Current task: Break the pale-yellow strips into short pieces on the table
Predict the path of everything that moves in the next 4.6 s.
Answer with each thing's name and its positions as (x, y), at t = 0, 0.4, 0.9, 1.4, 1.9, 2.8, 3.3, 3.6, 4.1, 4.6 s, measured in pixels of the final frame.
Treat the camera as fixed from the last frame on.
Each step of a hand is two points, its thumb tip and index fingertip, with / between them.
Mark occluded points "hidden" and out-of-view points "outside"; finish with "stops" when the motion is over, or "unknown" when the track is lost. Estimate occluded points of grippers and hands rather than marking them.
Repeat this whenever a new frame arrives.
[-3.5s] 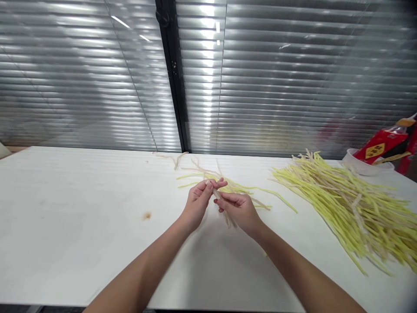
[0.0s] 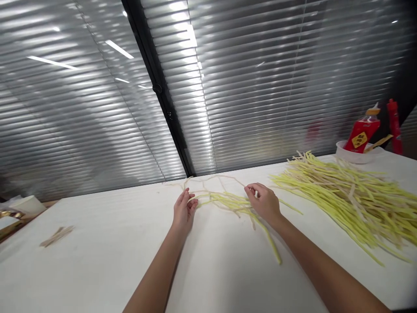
pale beige-yellow strip: (220, 177) (216, 183) (219, 180) (221, 175) (215, 180) (214, 182) (214, 183) (215, 184) (215, 185) (200, 210)
left hand: (189, 192)/(189, 189) (183, 191)/(185, 188) (191, 196)/(194, 194) (210, 206)/(215, 210) (213, 214)/(219, 212) (220, 220)/(218, 217) (222, 221)/(219, 219) (223, 221)/(220, 220) (224, 223)/(226, 227) (215, 238)/(220, 236)
right hand: (249, 188)/(247, 192) (247, 190)/(245, 193) (248, 189)/(245, 189) (248, 188)/(245, 187) (243, 197)/(241, 200) (223, 229)/(225, 231) (221, 229)/(223, 232) (220, 232)/(224, 233) (221, 235)/(227, 232) (223, 249)/(226, 234)

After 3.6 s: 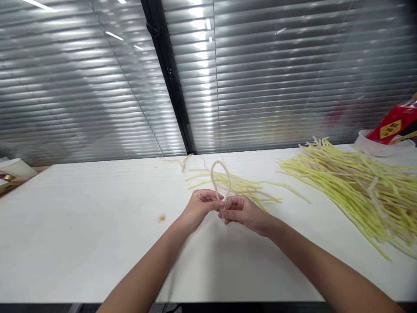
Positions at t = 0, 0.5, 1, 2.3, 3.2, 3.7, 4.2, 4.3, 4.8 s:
pale beige-yellow strip: (220, 163) (220, 165) (201, 190) (232, 197) stops
left hand: (226, 204)/(222, 202) (227, 206)/(230, 210) (217, 222)/(222, 219) (224, 211)/(214, 215) stops
right hand: (223, 215)/(226, 216) (223, 218)/(229, 215) (225, 233)/(228, 216) (224, 202)/(225, 202) (227, 198)/(229, 196) (230, 195)/(227, 191) (232, 192)/(235, 196) (232, 192)/(236, 197) (234, 189)/(237, 193)

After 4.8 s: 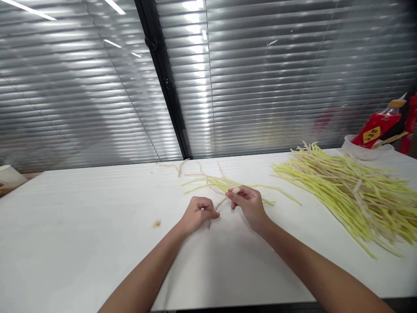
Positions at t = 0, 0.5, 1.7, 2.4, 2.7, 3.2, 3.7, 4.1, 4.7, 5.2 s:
pale beige-yellow strip: (223, 201) (223, 201) (224, 204) (225, 204) (225, 204) (221, 194) (214, 192) (216, 195) (217, 199) (218, 200)
left hand: (219, 214)/(207, 217) (218, 215)/(206, 217) (220, 217)/(207, 218) (221, 218)/(207, 219) (221, 218)/(207, 219) (221, 206)/(210, 213) (215, 198)/(207, 206) (218, 201)/(211, 209) (219, 202)/(213, 210) (219, 204)/(215, 211)
right hand: (229, 193)/(232, 197) (230, 192)/(232, 194) (233, 190)/(240, 197) (235, 191)/(243, 197) (236, 190)/(243, 197) (238, 187)/(236, 190) (220, 208)/(221, 205) (218, 211)/(218, 213) (216, 215)/(218, 216) (216, 215)/(217, 215)

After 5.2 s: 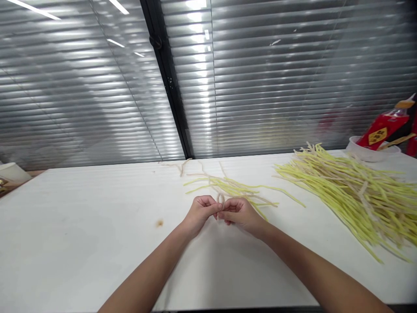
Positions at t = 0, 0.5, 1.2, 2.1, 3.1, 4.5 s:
pale beige-yellow strip: (221, 200) (221, 200) (224, 203) (231, 211) (234, 214) (229, 206)
left hand: (222, 205)/(217, 211) (223, 203)/(218, 211) (224, 204)/(219, 213) (230, 215)/(222, 221) (231, 218)/(230, 224) (227, 210)/(229, 213)
right hand: (219, 216)/(219, 216) (219, 215)/(223, 213) (218, 218)/(228, 210) (219, 226)/(228, 214) (224, 223)/(239, 214) (229, 199)/(232, 205)

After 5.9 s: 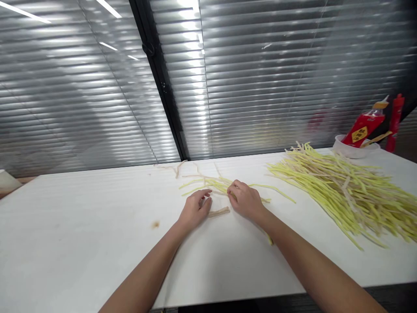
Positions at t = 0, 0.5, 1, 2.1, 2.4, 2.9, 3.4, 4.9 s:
pale beige-yellow strip: (222, 194) (216, 190) (207, 178) (209, 178) (211, 176) (213, 173) (219, 182) (214, 214)
left hand: (212, 199)/(213, 193) (198, 185)/(191, 187) (175, 179)/(168, 180) (179, 180)/(173, 180) (179, 179)/(170, 178) (175, 178)/(180, 173) (194, 186)/(198, 187) (219, 200)/(217, 201)
right hand: (231, 192)/(229, 195) (226, 194)/(225, 193) (233, 188)/(233, 190) (236, 182)/(232, 177) (240, 176)/(242, 174) (245, 175)/(246, 173) (242, 179)/(243, 175) (222, 205)/(220, 210)

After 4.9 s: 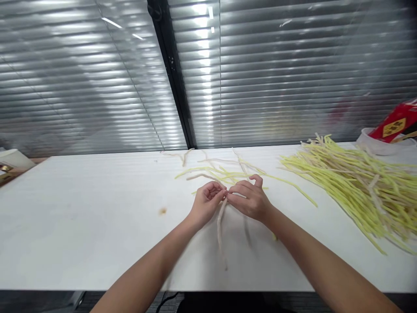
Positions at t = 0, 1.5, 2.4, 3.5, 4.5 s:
pale beige-yellow strip: (223, 205) (225, 191) (230, 197) (226, 196) (228, 191)
left hand: (230, 191)/(226, 192) (223, 193)/(226, 194) (224, 204)/(236, 202) (221, 199)/(229, 197) (225, 193)/(225, 193)
right hand: (231, 196)/(229, 201) (228, 194)/(230, 196) (230, 193)/(231, 199) (230, 192)/(230, 194) (234, 186)/(232, 195)

